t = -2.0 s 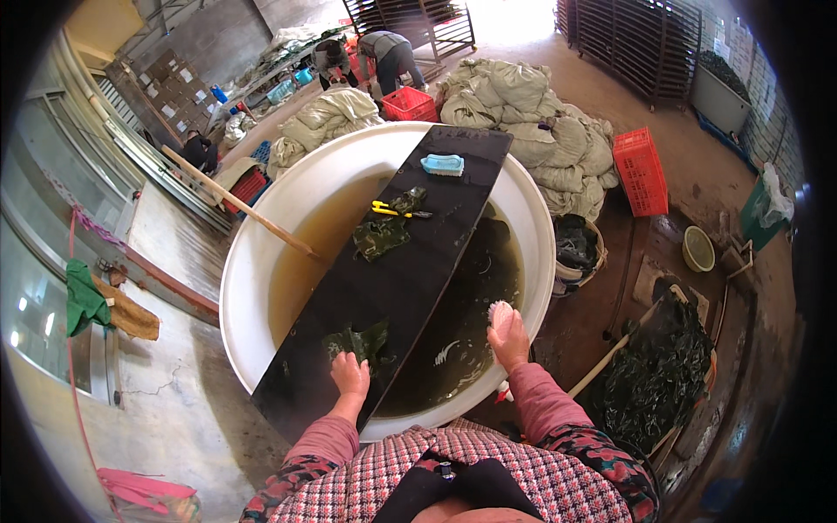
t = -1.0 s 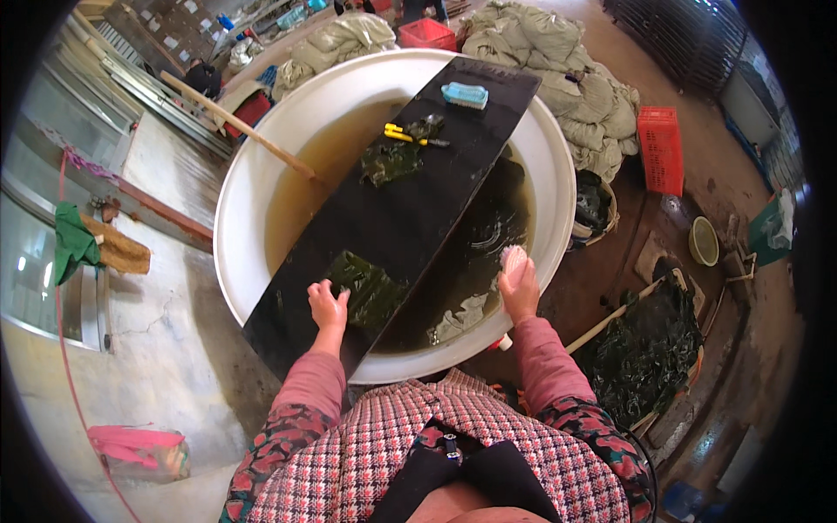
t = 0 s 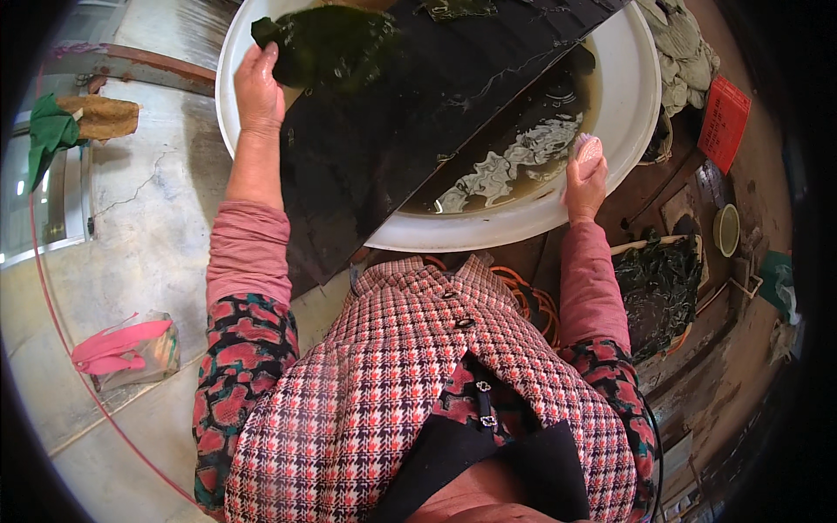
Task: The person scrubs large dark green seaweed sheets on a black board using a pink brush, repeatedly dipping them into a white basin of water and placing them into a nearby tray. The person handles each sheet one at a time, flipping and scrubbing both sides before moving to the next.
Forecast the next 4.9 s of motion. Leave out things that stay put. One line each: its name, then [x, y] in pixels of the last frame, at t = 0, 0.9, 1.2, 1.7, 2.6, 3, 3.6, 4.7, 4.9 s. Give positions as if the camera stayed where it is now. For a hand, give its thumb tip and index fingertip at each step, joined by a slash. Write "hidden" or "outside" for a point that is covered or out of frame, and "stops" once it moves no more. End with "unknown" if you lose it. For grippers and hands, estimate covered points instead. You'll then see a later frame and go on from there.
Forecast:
pink scrub brush: [588, 156] [389, 140] [381, 91] [365, 113] [456, 67] [573, 170] [551, 168] [542, 163] [538, 161]
dark green seaweed sheet: [330, 47] [396, 120] [401, 134] [405, 107] [397, 120] [394, 115] [417, 105] [397, 104] [393, 103]
left hand: [278, 47]/[285, 37] [411, 178]/[401, 145] [417, 184]/[402, 148] [419, 188]/[406, 150] [414, 183]/[401, 147] [407, 179]/[395, 143] [411, 109]/[403, 85] unknown
right hand: [569, 159]/[601, 153] [400, 155]/[411, 115] [386, 106]/[396, 83] [374, 118]/[374, 95] [453, 80]/[475, 62] [557, 173]/[579, 158] [536, 180]/[572, 161] [525, 173]/[562, 159] [523, 172]/[560, 159]

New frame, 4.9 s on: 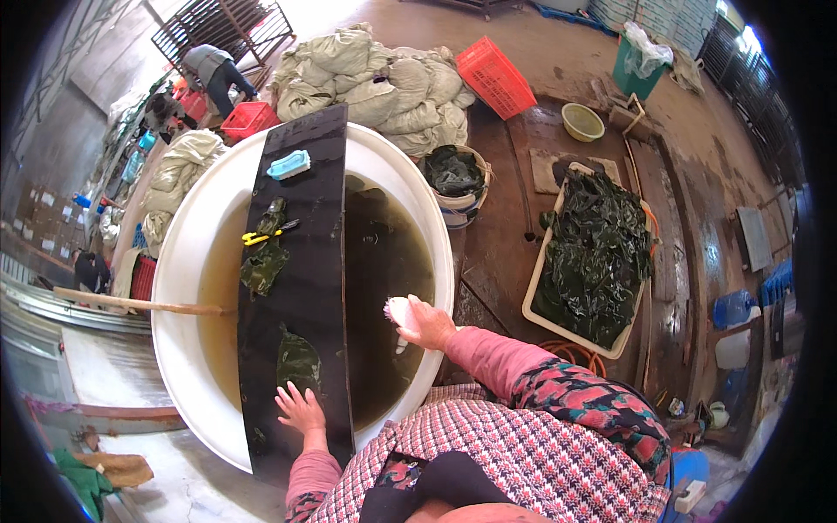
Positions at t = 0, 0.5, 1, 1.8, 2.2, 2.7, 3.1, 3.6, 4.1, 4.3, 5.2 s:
pink scrub brush: [402, 314] [400, 313] [414, 304] [289, 376] [280, 358] [290, 389] [303, 320] [308, 341] [302, 319] [355, 286] [415, 309]
dark green seaweed sheet: [298, 363] [297, 366] [306, 371] [313, 378] [316, 382] [306, 365] [307, 380] [313, 389] [311, 386] [308, 378] [289, 353]
right hand: [400, 331]/[412, 295] [397, 331]/[410, 294] [406, 318]/[408, 291] [289, 365]/[292, 347] [289, 370]/[291, 345] [296, 384]/[300, 364] [307, 338]/[309, 309] [306, 355]/[313, 339] [309, 331]/[311, 308] [349, 302]/[363, 275] [412, 326]/[416, 294]

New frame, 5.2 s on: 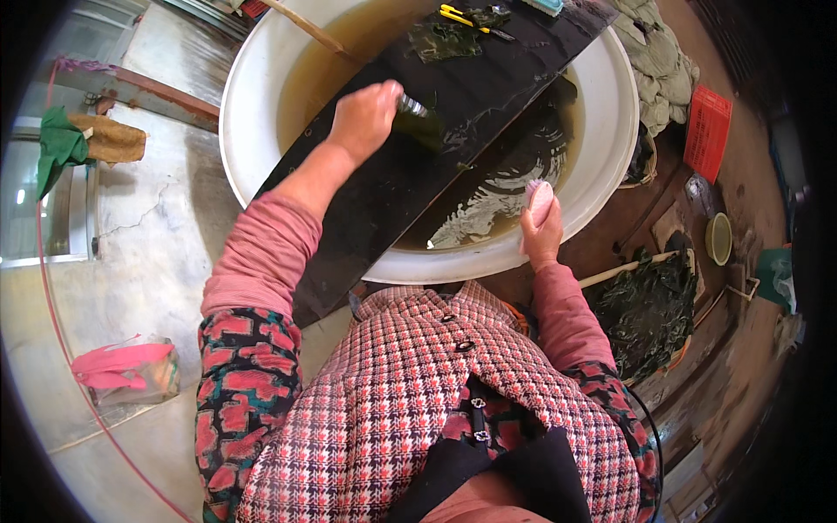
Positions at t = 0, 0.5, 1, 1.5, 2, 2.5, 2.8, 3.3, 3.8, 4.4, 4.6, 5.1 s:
pink scrub brush: [539, 201] [544, 201] [354, 186] [349, 173] [354, 164] [554, 146] [567, 184] [568, 191] [563, 189] [560, 184] [568, 187] [569, 191]
dark green seaweed sheet: [418, 126] [395, 163] [407, 159] [409, 154] [414, 151] [406, 156] [417, 145] [494, 177] [458, 227] [732, 259] [693, 320] hidden
dark green seaweed sheet: [445, 39] [445, 39] [445, 39] [445, 39] [445, 39] [445, 39] [445, 39] [445, 39] [445, 39] [445, 39] [445, 39] [440, 58]
left hand: [390, 100]/[394, 97] [338, 182]/[335, 187] [370, 218]/[351, 189] [374, 222]/[353, 191] [372, 222]/[352, 192] [373, 188]/[348, 160] [394, 155]/[380, 140] [490, 196]/[492, 196] [470, 212]/[468, 211] [676, 276]/[701, 245] [582, 182]/[601, 148] [442, 99]/[442, 85]
right hand: [523, 211]/[550, 192] [527, 211]/[553, 192] [365, 198]/[366, 165] [362, 167]/[362, 155] [373, 154]/[374, 144] [538, 147]/[570, 130] [554, 189]/[587, 171] [551, 198]/[588, 178] [548, 202]/[584, 180] [543, 191]/[579, 175] [550, 192]/[585, 176] [557, 198]/[589, 179]

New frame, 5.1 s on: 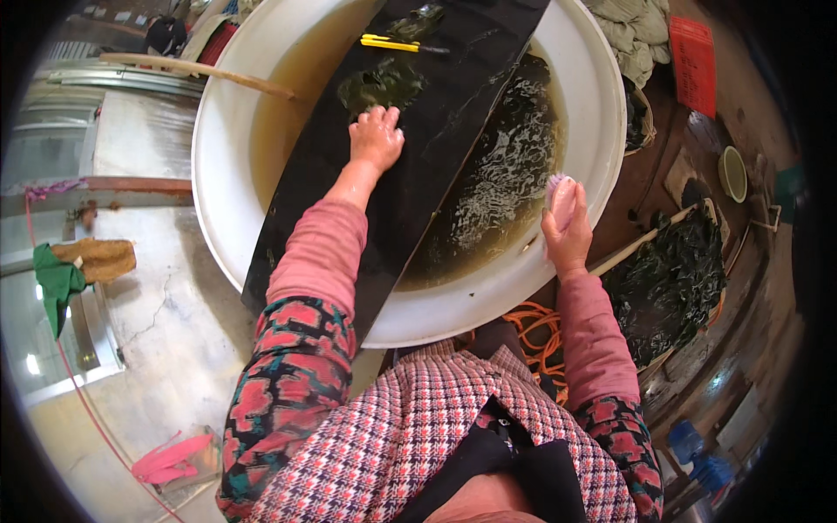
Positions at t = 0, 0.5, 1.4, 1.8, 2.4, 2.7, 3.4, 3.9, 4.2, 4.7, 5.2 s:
pink scrub brush: [561, 201] [560, 195] [365, 194] [405, 167] [384, 155] [436, 135] [369, 207] [341, 210] [397, 233] [528, 234] [526, 232]
dark green seaweed sheet: [381, 88] [377, 194] [348, 203] [368, 207] [365, 215] [376, 203] [366, 202] [377, 193] [370, 203] [384, 198] [365, 164]
left hand: [398, 132]/[393, 115] [385, 248]/[373, 220] [383, 250]/[374, 239] [380, 249]/[375, 229] [379, 245]/[378, 234] [378, 244]/[377, 233] [376, 252]/[365, 233] [377, 256]/[370, 242] [374, 253]/[367, 242] [360, 236]/[361, 223] [338, 189]/[333, 205]
right hand: [548, 212]/[581, 182] [541, 200]/[562, 172] [370, 213]/[368, 174] [398, 182]/[397, 158] [377, 174]/[382, 161] [425, 148]/[436, 121] [381, 226]/[372, 196] [347, 226]/[338, 198] [408, 252]/[390, 212] [516, 243]/[538, 209] [512, 246]/[537, 212]

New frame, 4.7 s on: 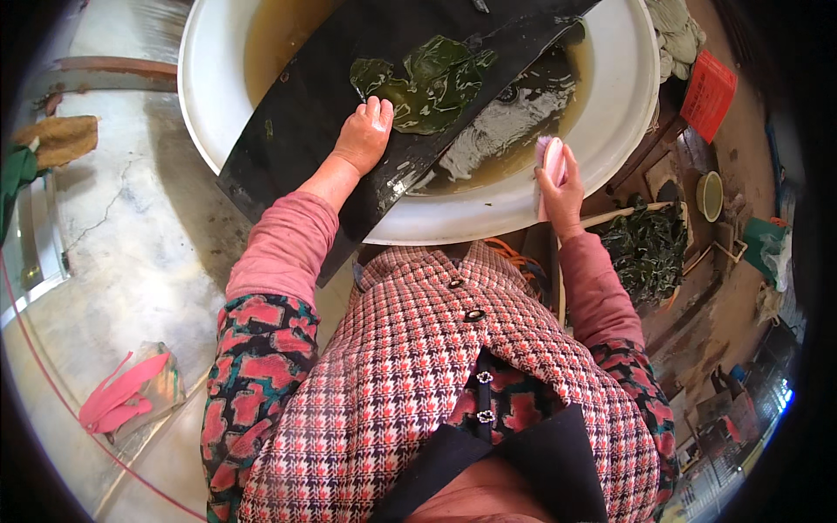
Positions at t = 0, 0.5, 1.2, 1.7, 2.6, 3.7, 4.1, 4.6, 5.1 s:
pink scrub brush: [551, 162] [549, 160] [340, 127] [342, 84] [345, 131] [568, 137] stops
dark green seaweed sheet: [424, 86] [422, 44] [386, 89] [387, 89] [392, 90] [374, 91] [501, 66] [427, 157] [499, 103]
left hand: [380, 121]/[384, 108] [381, 62]/[369, 78] [366, 165]/[342, 136] [369, 167]/[342, 138] [365, 169]/[340, 140] [356, 122]/[334, 116] [486, 116]/[488, 107] [425, 174]/[422, 173] [498, 101]/[493, 96]
right hand: [539, 166]/[564, 143] [534, 168]/[562, 145] [339, 145]/[346, 111] [350, 98]/[353, 80] [372, 125]/[376, 108] [548, 150]/[587, 132] [550, 150]/[596, 138] [548, 159]/[595, 142] [546, 151]/[589, 137]

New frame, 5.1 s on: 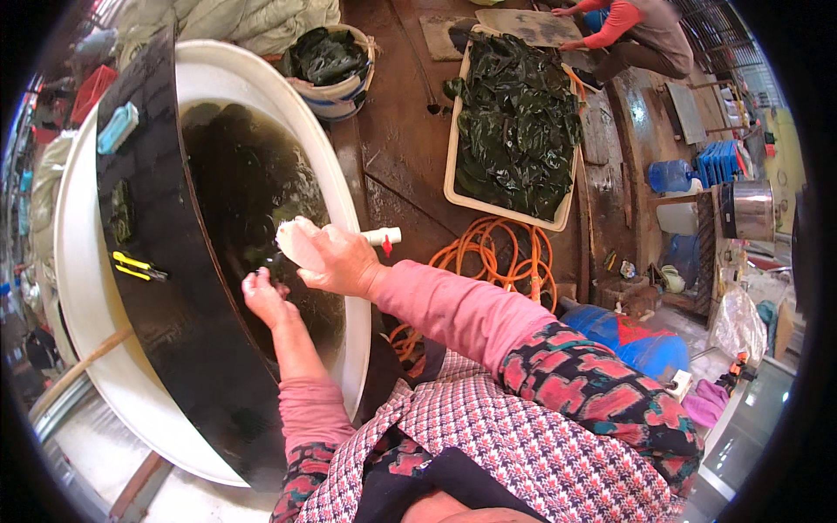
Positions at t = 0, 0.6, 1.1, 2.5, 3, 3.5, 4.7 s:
pink scrub brush: [299, 245] [301, 238] [312, 235] [321, 195] [336, 199] [324, 225] [354, 225]
dark green seaweed sheet: [265, 265] [500, 100] hidden hidden hidden hidden hidden
left hand: [262, 268]/[258, 268] [471, 191]/[428, 121] [309, 392]/[270, 378] [283, 346]/[259, 350] [299, 300]/[302, 315] [288, 237]/[281, 247] [327, 301]/[320, 302]
right hand: [305, 272]/[300, 217] [303, 268]/[291, 223] [313, 258]/[309, 203] [323, 223]/[319, 172] [338, 230]/[331, 175] [328, 255]/[315, 194] [357, 280]/[348, 200]

